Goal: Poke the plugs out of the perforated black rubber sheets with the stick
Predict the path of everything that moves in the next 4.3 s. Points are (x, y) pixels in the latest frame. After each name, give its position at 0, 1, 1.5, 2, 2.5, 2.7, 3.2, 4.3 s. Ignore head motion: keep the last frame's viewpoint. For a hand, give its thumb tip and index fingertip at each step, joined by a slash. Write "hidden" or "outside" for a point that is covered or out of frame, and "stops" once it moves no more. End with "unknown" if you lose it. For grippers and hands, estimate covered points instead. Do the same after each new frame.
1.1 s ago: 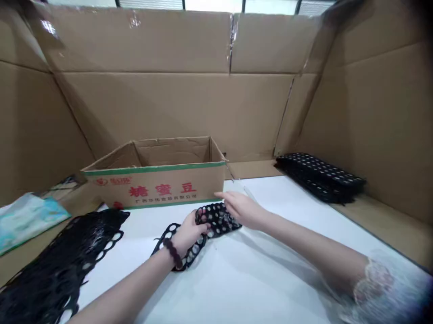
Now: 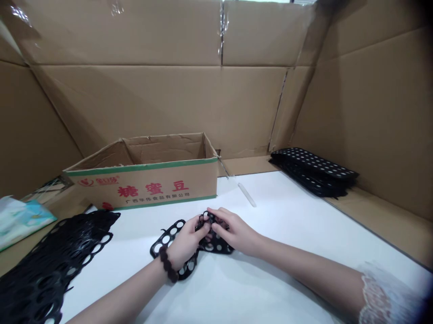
left hand: (213, 224)/(214, 223) (211, 215)/(209, 225) (206, 220)/(204, 227) (209, 218)/(207, 228) (203, 214)/(201, 218) (217, 226)/(208, 222) (216, 224)/(206, 223) (203, 225)/(196, 225)
right hand: (215, 224)/(206, 210) (212, 218)/(210, 223) (210, 219)/(202, 217) (215, 211)/(209, 213) (234, 188)/(231, 197) (224, 198)/(231, 211) (214, 226)/(217, 238) (187, 139)/(190, 141)

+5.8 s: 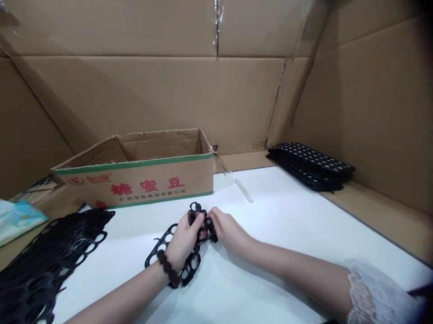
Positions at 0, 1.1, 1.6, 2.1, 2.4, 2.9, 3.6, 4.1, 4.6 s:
left hand: (207, 213)/(204, 222) (199, 222)/(199, 219) (207, 214)/(205, 217) (205, 217)/(206, 220) (205, 218)/(204, 219) (194, 221)/(194, 216) (201, 217)/(202, 218) (211, 218)/(203, 223) (202, 218)/(196, 221)
right hand: (212, 215)/(209, 222) (231, 189)/(228, 199) (211, 207)/(207, 213) (215, 197)/(216, 208) (248, 120)/(237, 134) (197, 145)/(194, 154) (208, 226)/(199, 213) (214, 210)/(204, 215) (237, 192)/(232, 198)

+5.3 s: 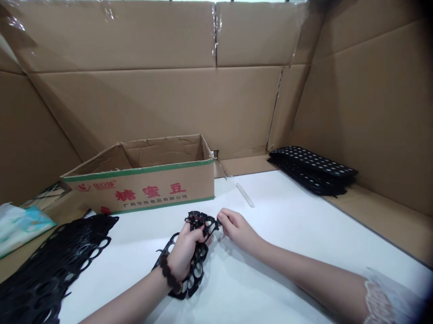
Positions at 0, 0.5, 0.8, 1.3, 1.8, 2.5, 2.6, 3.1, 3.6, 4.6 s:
black rubber sheet with open holes: (196, 249) (196, 253) (199, 256) (200, 252) (199, 256) (199, 254) (197, 256) (191, 257) (198, 251) (199, 251)
left hand: (204, 239)/(202, 228) (210, 225)/(207, 229) (212, 225)/(212, 232) (211, 223)/(214, 230) (214, 229)/(215, 229) (215, 229)/(214, 229) (214, 228)/(213, 229) (211, 228)/(202, 233) (215, 227)/(211, 225) (217, 228)/(221, 236)
right hand: (218, 215)/(224, 227) (225, 205)/(220, 211) (211, 225)/(217, 233) (215, 224)/(219, 233) (239, 192)/(233, 197) (230, 190)/(229, 199) (249, 158)/(245, 166) (178, 145)/(189, 155) (217, 231)/(213, 211) (221, 215)/(217, 240)

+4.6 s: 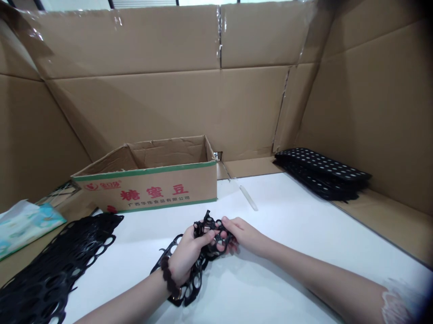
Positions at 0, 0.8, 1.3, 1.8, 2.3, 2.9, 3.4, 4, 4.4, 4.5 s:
black rubber sheet with open holes: (200, 254) (199, 250) (198, 252) (198, 258) (194, 260) (196, 259) (194, 256) (188, 251) (191, 227) (190, 224)
left hand: (217, 231)/(222, 239) (210, 222)/(210, 234) (211, 226)/(209, 234) (215, 228)/(212, 235) (206, 227)/(206, 232) (209, 224)/(212, 231) (206, 222)/(208, 232) (195, 217)/(205, 216) (190, 244)/(185, 243) (178, 250)/(174, 250)
right hand: (222, 217)/(218, 243) (222, 217)/(223, 220) (234, 205)/(232, 217) (217, 226)/(214, 229) unknown

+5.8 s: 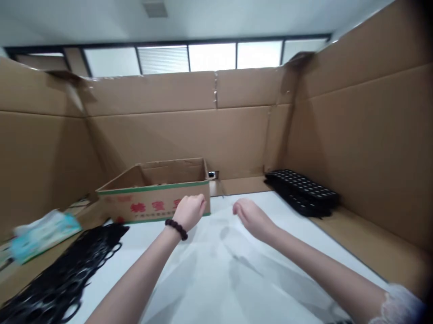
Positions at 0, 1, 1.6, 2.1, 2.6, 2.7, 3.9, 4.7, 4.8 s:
black rubber sheet with plugs: (301, 184) (301, 184) (299, 182) (298, 183) (299, 183) (297, 182) (250, 262) (245, 262) (245, 262)
white poking stick: (238, 214) (238, 214) (238, 214) (238, 214) (238, 214) (238, 214) hidden (200, 226) (200, 228)
left hand: (205, 203)/(204, 208) (209, 220)/(208, 223) (208, 220)/(206, 224) (207, 221)/(206, 224) (208, 221)/(206, 224) (208, 221)/(207, 224) (231, 277)/(233, 249) (194, 220)/(196, 230) (195, 221)/(197, 230)
right hand: (240, 208)/(235, 213) (311, 190)/(335, 191) (314, 189)/(325, 186) (315, 187)/(332, 193) (314, 189)/(320, 184) (314, 187)/(315, 183) (309, 249)/(300, 245) (225, 293)/(216, 260) (228, 285)/(217, 259)

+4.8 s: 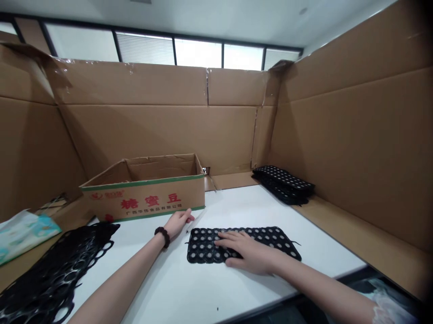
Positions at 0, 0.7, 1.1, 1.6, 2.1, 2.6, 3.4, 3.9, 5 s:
black rubber sheet with plugs: (242, 245) (242, 245) (242, 245) (242, 245) (240, 242) (241, 238) (239, 232) stops
white poking stick: (195, 220) (208, 208) (219, 207) (216, 226) (217, 229) (218, 229) (212, 230) (217, 224) (218, 222)
left hand: (192, 211)/(193, 221) (206, 212)/(205, 213) (194, 213)/(195, 220) (191, 230)/(199, 226) (191, 232)/(199, 221) (196, 227)/(198, 226) (196, 222)/(195, 226) (195, 216)/(192, 222) (196, 218)/(198, 224)
right hand: (229, 263)/(216, 243) (224, 221)/(218, 212) (219, 195)/(216, 205) (208, 221)/(209, 225) (207, 224)/(205, 231) (208, 222)/(213, 232) (205, 221)/(205, 226) (209, 220)/(210, 232) (208, 217)/(211, 230)

